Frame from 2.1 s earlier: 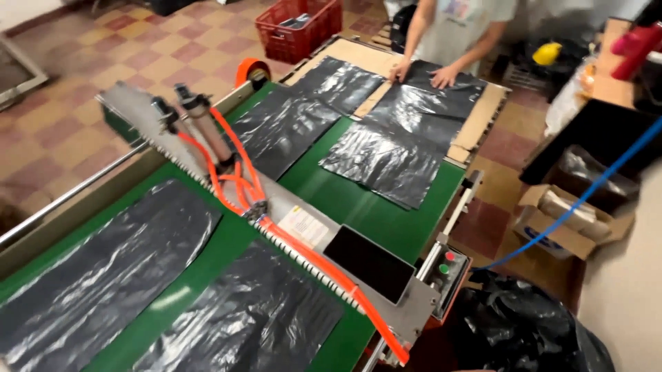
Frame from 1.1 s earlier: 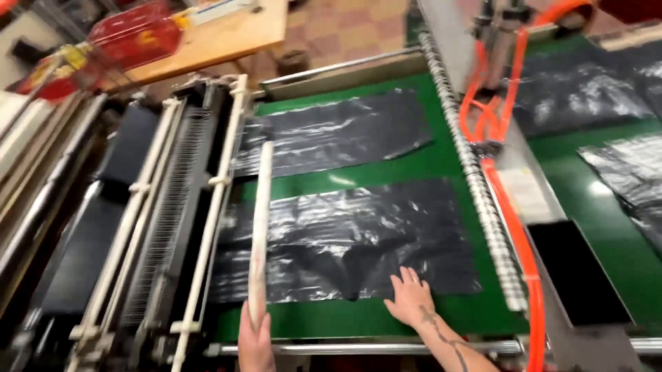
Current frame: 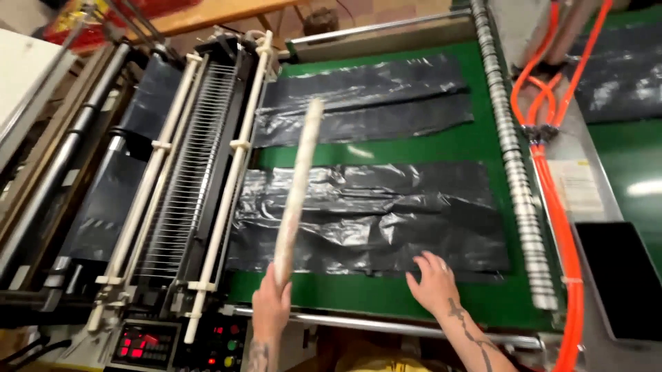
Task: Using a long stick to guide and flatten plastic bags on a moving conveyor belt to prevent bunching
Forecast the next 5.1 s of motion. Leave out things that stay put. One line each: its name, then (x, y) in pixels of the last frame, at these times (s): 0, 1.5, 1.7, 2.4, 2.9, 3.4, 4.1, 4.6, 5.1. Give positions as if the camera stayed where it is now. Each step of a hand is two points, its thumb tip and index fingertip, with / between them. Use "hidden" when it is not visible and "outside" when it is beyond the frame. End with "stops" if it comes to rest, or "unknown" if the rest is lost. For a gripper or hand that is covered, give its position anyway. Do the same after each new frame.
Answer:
long white stick: (291, 222) (326, 213) (267, 239) (285, 210) (413, 217) (263, 241) (280, 211) (401, 207) (259, 252)
left hand: (291, 285)/(273, 266) (313, 291)/(299, 268) (288, 302)/(266, 290) (298, 228)/(284, 219) (409, 237)/(400, 210) (279, 311)/(259, 295) (295, 232)/(276, 218) (399, 224)/(389, 207) (283, 299)/(262, 287)
right hand: (408, 277)/(415, 265) (413, 278)/(421, 264) (412, 281)/(423, 261) (408, 283)/(419, 265) (414, 287)/(423, 270) (393, 285)/(402, 260) (401, 287)/(404, 280) (408, 289)/(405, 280) (417, 268)/(443, 243)

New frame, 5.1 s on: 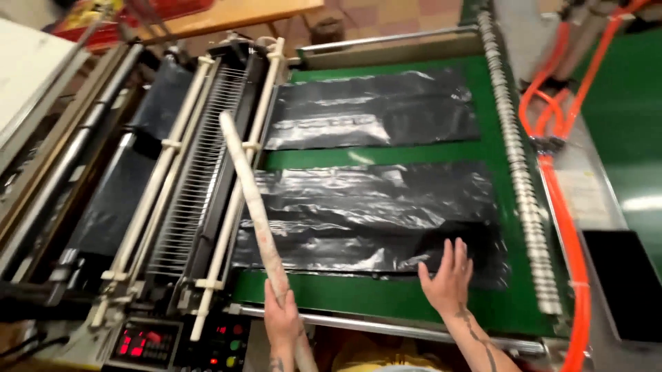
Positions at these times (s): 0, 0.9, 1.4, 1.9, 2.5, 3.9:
long white stick: (267, 246) (366, 188) (408, 190) (316, 214) (355, 211) (270, 215)
left hand: (289, 293)/(268, 281) (366, 214)/(362, 199) (407, 218)/(403, 201) (323, 270)/(307, 250) (366, 230)/(351, 216) (290, 245)/(269, 232)
right hand: (421, 266)/(447, 243) (439, 317)/(443, 325) (418, 322)/(429, 322) (421, 285)/(428, 272) (419, 291)/(423, 278) (419, 285)/(429, 283)

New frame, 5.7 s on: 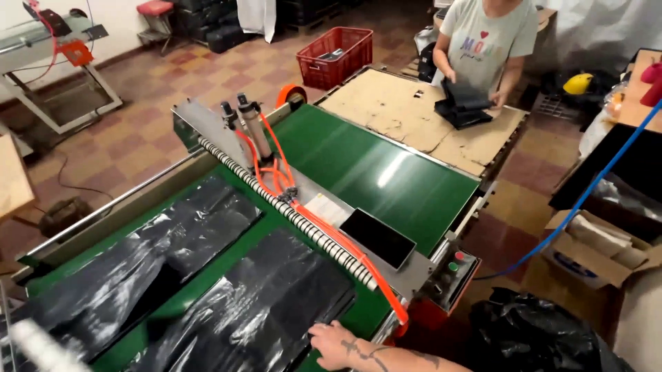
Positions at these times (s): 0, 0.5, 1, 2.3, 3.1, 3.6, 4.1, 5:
long white stick: hidden (250, 297) hidden (220, 343) outside outside outside outside
right hand: (320, 360)/(316, 349) (321, 354)/(323, 351) (317, 358)/(314, 339) (331, 361)/(333, 353) (309, 326)/(321, 313) (336, 369)/(363, 363) (351, 359)/(364, 342) outside/(365, 365)

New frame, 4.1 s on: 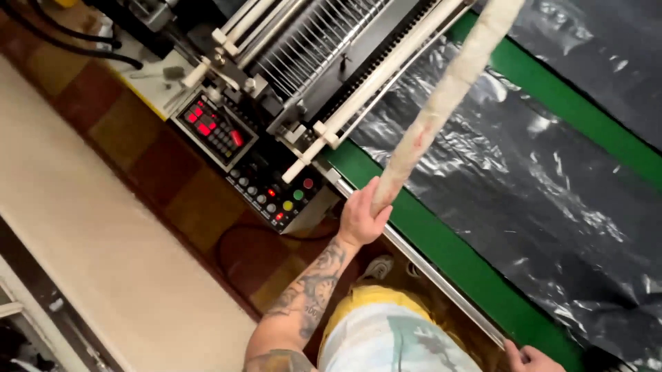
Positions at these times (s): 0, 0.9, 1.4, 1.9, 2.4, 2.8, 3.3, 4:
long white stick: (426, 126) (415, 108) (425, 111) (594, 261) (492, 151) (449, 134) (432, 140) (523, 193)
left hand: (389, 210)/(376, 181) (372, 208)/(360, 180) (402, 180)/(388, 147) (572, 277)/(575, 243) (406, 213)/(413, 181) (398, 209)/(392, 176) (400, 206)/(387, 172) (510, 225)/(501, 185)
right hand: (507, 342)/(531, 370) (494, 338)/(506, 365) (548, 354)/(553, 334) (536, 334)/(547, 333) (525, 325)/(535, 319) (502, 297)/(524, 289) (507, 300)/(521, 292) (512, 304)/(520, 299)

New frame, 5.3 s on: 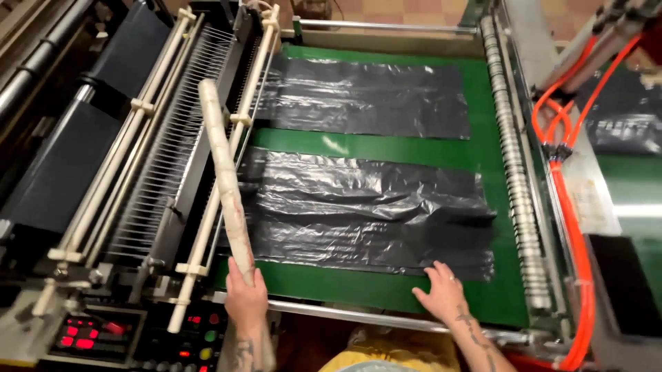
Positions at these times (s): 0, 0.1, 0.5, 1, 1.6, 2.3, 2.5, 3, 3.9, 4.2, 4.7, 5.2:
long white stick: (236, 227) (248, 225) (400, 214) (325, 226) (266, 221) (453, 197) (403, 208) (267, 230) (422, 210) (348, 233) (241, 220) (273, 199)
left hand: (257, 272)/(231, 259) (265, 262)/(240, 246) (397, 237)/(388, 223) (312, 277)/(302, 249) (276, 265)/(253, 247) (451, 209)/(445, 198) (397, 230)/(394, 212) (273, 300)/(253, 281) (420, 221)/(412, 199) (329, 265)/(327, 238) (256, 288)/(235, 271) (291, 232)/(269, 216)
right hand: (415, 290)/(427, 271) (415, 289)/(427, 270) (419, 290)/(430, 271) (424, 286)/(431, 272) (411, 296)/(421, 280) (432, 313)/(444, 324) (439, 315)/(444, 323) (415, 282)/(415, 261) (435, 312)/(440, 320) (430, 310)/(435, 310) (430, 286)/(438, 268) (420, 283)/(431, 266)

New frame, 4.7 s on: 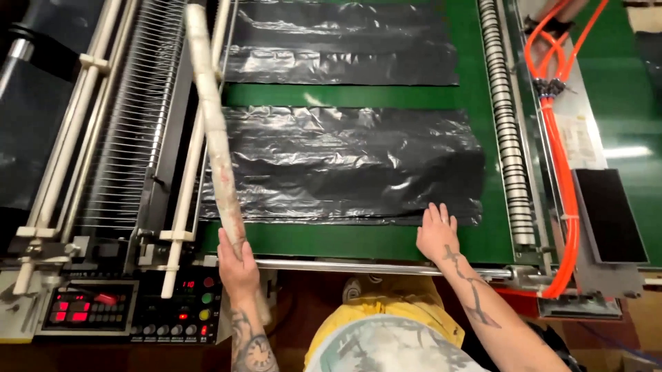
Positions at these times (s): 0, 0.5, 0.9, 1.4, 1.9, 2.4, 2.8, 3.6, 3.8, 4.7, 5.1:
long white stick: (222, 176) (255, 151) (414, 141) (252, 205) (231, 173) (354, 156) (342, 144) (234, 182) (262, 169) (293, 174) (226, 176)
left hand: (246, 243)/(222, 228) (277, 185)/(253, 169) (414, 166)/(401, 142) (261, 247)/(241, 226) (258, 215)/(230, 202) (361, 177)/(342, 158) (341, 192)/(324, 170) (257, 220)/(230, 205) (278, 193)/(254, 177) (283, 245)/(269, 224) (265, 250)/(237, 238)
right hand: (420, 230)/(427, 213) (410, 228)/(420, 212) (414, 230)/(422, 215) (410, 226)/(416, 210) (410, 232)/(417, 216) (409, 233)/(417, 219) (418, 225)/(435, 210) (418, 222)/(444, 211) (408, 244)/(430, 225) (412, 239)/(421, 227) (406, 237)/(416, 218)

